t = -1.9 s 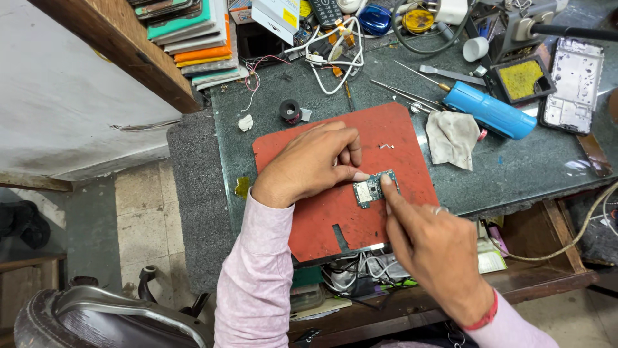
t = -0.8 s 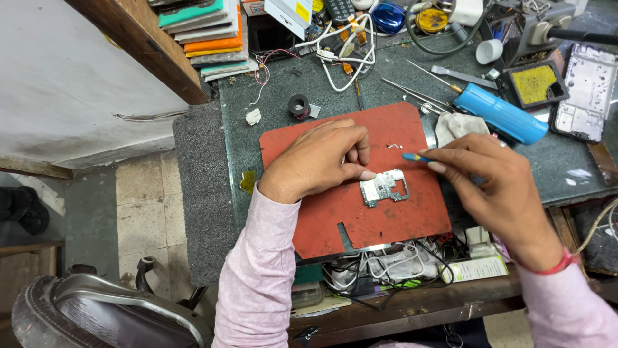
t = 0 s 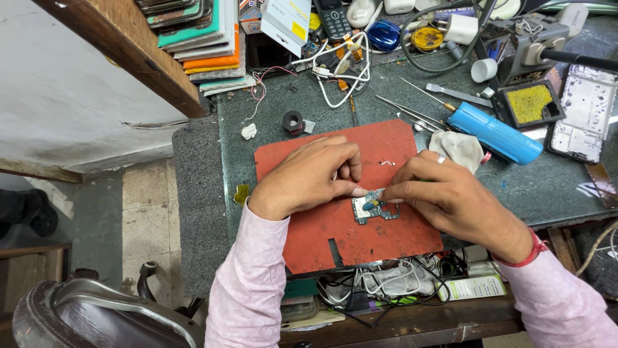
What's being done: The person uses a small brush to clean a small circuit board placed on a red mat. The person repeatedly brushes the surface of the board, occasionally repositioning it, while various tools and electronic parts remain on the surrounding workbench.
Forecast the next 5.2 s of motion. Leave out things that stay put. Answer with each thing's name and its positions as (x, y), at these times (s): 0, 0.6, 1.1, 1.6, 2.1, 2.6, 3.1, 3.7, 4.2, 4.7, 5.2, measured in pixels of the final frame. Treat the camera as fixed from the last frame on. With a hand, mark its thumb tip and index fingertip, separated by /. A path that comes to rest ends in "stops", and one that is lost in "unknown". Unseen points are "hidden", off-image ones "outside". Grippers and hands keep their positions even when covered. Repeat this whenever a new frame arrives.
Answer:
small blue and green brush: (382, 201) (389, 194) (415, 198) (414, 190) (405, 188) (401, 189) (404, 181) stops
right hand: (408, 198)/(392, 194) (411, 192)/(396, 187) (427, 204)/(414, 182) (428, 196)/(425, 183) (431, 190)/(416, 182) (433, 182)/(414, 179) (442, 182)/(410, 177) stops

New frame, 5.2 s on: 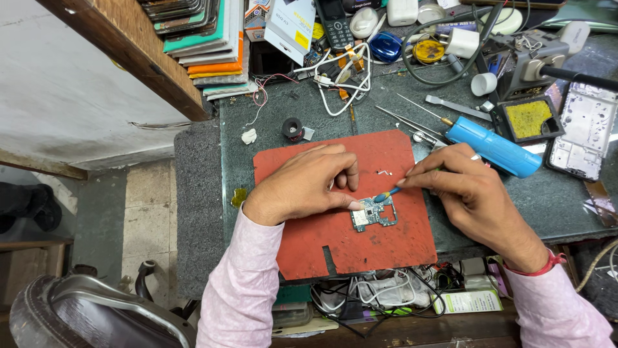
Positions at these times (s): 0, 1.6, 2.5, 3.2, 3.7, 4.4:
right hand: (439, 192)/(406, 189) (438, 192)/(403, 191) (436, 192)/(401, 192) (434, 193)/(399, 192) (429, 196)/(395, 195) (426, 199)/(393, 198)

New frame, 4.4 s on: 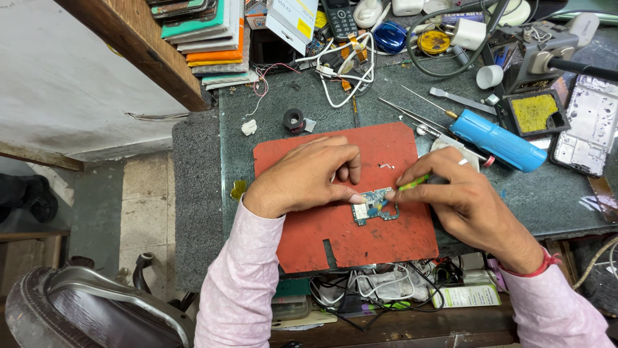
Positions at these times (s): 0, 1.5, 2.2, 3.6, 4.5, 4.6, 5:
left hand: (361, 206)/(346, 180) (361, 203)/(347, 180) (361, 204)/(347, 180) (355, 203)/(348, 184) (348, 209)/(348, 182) stops

